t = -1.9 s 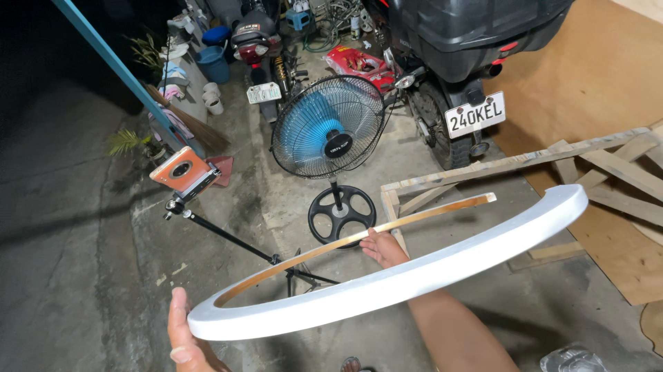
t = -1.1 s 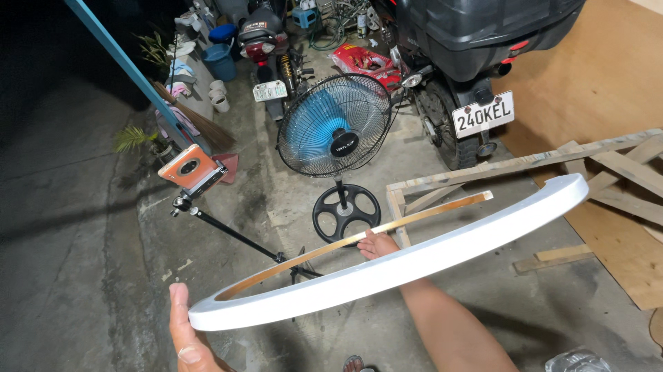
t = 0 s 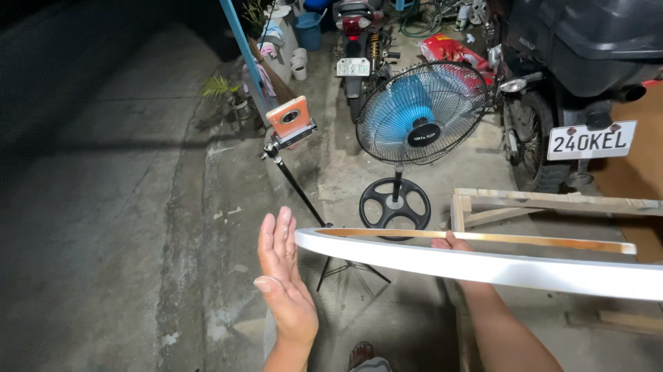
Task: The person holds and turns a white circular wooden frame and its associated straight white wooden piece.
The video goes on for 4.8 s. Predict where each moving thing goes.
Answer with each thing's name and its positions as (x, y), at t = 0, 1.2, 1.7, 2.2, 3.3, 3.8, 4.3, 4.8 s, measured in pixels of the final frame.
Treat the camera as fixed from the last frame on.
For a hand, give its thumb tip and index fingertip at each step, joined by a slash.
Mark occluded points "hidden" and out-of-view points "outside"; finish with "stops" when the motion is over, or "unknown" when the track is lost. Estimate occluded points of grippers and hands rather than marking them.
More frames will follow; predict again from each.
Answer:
white C-shaped wooden ring frame: (309, 239) (381, 224) (423, 201) (467, 216) (520, 214) (500, 216) (509, 213) (518, 216)
left hand: (259, 283)/(269, 218) (335, 269)/(338, 212) (376, 234)/(381, 184) (449, 210)/(446, 176) (458, 209)/(482, 221) (453, 234)/(455, 242) (464, 255)/(475, 238) (447, 217)/(487, 240)
right hand: (447, 232)/(438, 236) (509, 251)/(506, 247) (563, 283)/(551, 281) (655, 355)/(644, 345) outside outside outside outside

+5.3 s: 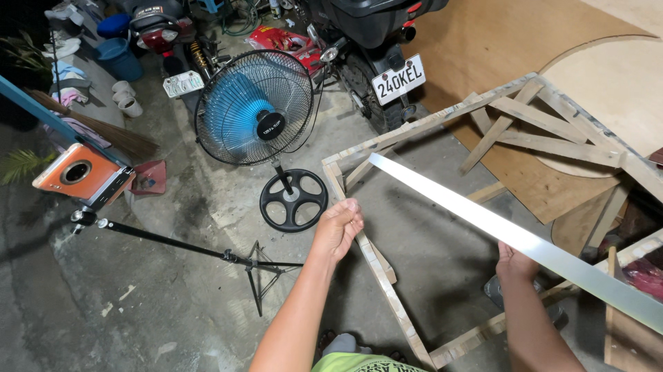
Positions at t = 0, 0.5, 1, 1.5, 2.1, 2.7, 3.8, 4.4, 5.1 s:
white C-shaped wooden ring frame: (380, 162) (369, 169) (359, 174) (344, 189) (331, 197) (340, 191) (358, 184) (355, 184) (343, 182)
left hand: (357, 206)/(356, 202) (352, 206)/(352, 207) (351, 204)/(359, 198) (314, 191)/(354, 183) (318, 203)/(345, 198) (348, 193)/(357, 187) (369, 180)/(381, 176) (364, 183)/(375, 179) (347, 186)/(356, 180)
right hand: (533, 250)/(524, 238) (531, 245)/(520, 244) (528, 235)/(524, 241) (531, 233)/(530, 231) (539, 233)/(541, 237) (583, 224)/(583, 222) (623, 233)/(618, 233) (610, 232)/(613, 229) (593, 218)/(596, 214)

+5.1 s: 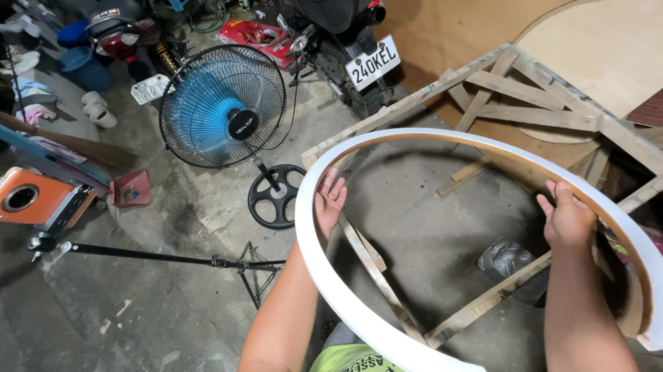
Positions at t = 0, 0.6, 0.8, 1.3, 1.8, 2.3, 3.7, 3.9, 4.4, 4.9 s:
white C-shaped wooden ring frame: (317, 172) (308, 164) (307, 163) (310, 156) (307, 161) (295, 159) (322, 159) (330, 152) (339, 145) (333, 150)
left hand: (321, 176)/(330, 168) (316, 165)/(325, 157) (312, 159)/(327, 153) (319, 153)/(331, 148) (311, 170)/(321, 163) (293, 175)/(303, 165) (327, 159)/(333, 156) (331, 157)/(338, 152) (339, 151)/(345, 151) (330, 157)/(340, 155)
right hand: (563, 182)/(567, 178) (550, 180)/(550, 178) (553, 181)/(553, 182) (554, 187)/(556, 186) (545, 173)/(547, 173) (521, 159)/(521, 161) (578, 173)/(581, 172) (589, 179)/(593, 176) (601, 183)/(606, 183) (597, 177)/(601, 176)

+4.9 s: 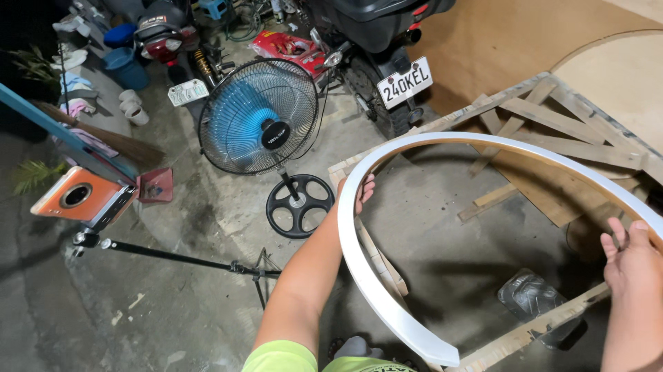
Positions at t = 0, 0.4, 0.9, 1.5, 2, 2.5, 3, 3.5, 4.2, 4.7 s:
white C-shaped wooden ring frame: (362, 168) (361, 170) (354, 167) (357, 157) (346, 153) (331, 155) (319, 156) (307, 160) stops
left hand: (358, 175)/(367, 174) (356, 175)/(365, 176) (345, 179)/(353, 176) (340, 178)/(348, 177) (322, 179)/(329, 175) (305, 182)/(309, 179) (292, 189)/(296, 185) (285, 192)/(291, 186) (269, 208)/(276, 198) (273, 206)/(279, 197)
right hand: (640, 220)/(644, 220) (629, 218)/(632, 217) (605, 215)/(608, 214) (598, 203)/(599, 199) (576, 194)/(574, 196) (551, 185)/(549, 187) (526, 175)/(524, 177) (513, 168)/(511, 171) (486, 163)/(484, 159) (496, 162)/(491, 161)

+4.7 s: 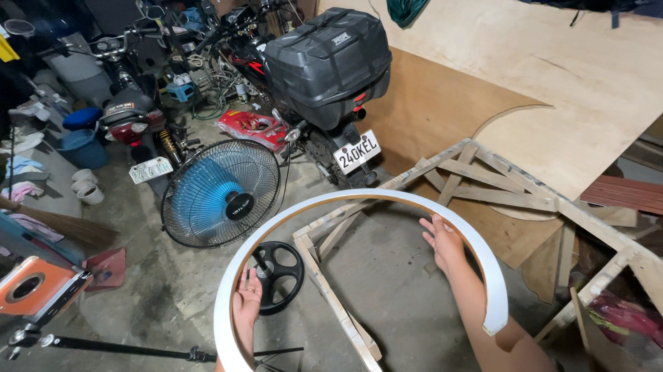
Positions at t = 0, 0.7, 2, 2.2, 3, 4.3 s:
white C-shaped wooden ring frame: (267, 226) (256, 221) (253, 239) (257, 235) (252, 237) (239, 253)
left hand: (236, 277)/(242, 267) (212, 279)/(216, 269) (211, 297)/(219, 285) (206, 293)/(215, 281) (204, 296)/(211, 279) (196, 321)/(199, 311)
right hand: (436, 216)/(433, 215) (416, 218)/(413, 217) (415, 240)/(415, 238) (415, 240)/(414, 237) (404, 230)/(403, 227) (392, 216)/(393, 218)

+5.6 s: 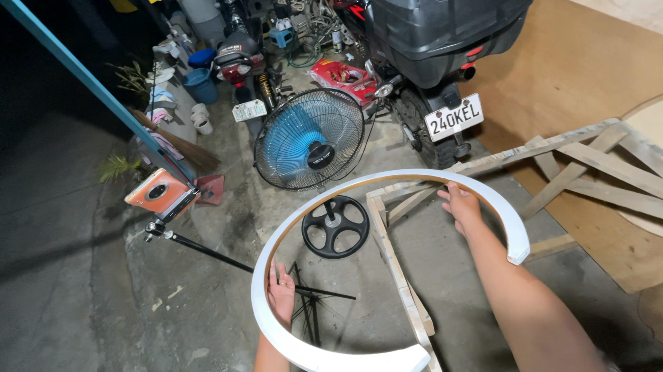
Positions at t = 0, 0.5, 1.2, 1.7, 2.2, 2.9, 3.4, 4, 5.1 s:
white C-shaped wooden ring frame: (302, 210) (296, 217) (283, 223) (289, 221) (295, 217) (304, 208) (300, 210) (309, 211) (343, 193)
left hand: (264, 275)/(265, 262) (261, 287)/(262, 275) (249, 298)/(248, 286) (253, 297)/(252, 283) (258, 291)/(258, 277) (265, 279)/(266, 267) (261, 282)/(261, 270) (274, 277)/(274, 264) (306, 240)/(311, 233)
right hand: (451, 183)/(448, 183) (439, 183)/(435, 185) (422, 182)/(417, 185) (428, 184)/(424, 188) (435, 184)/(431, 186) (453, 184)/(448, 185) (445, 184)/(440, 187) (460, 183)/(456, 186) (525, 187)/(528, 188)

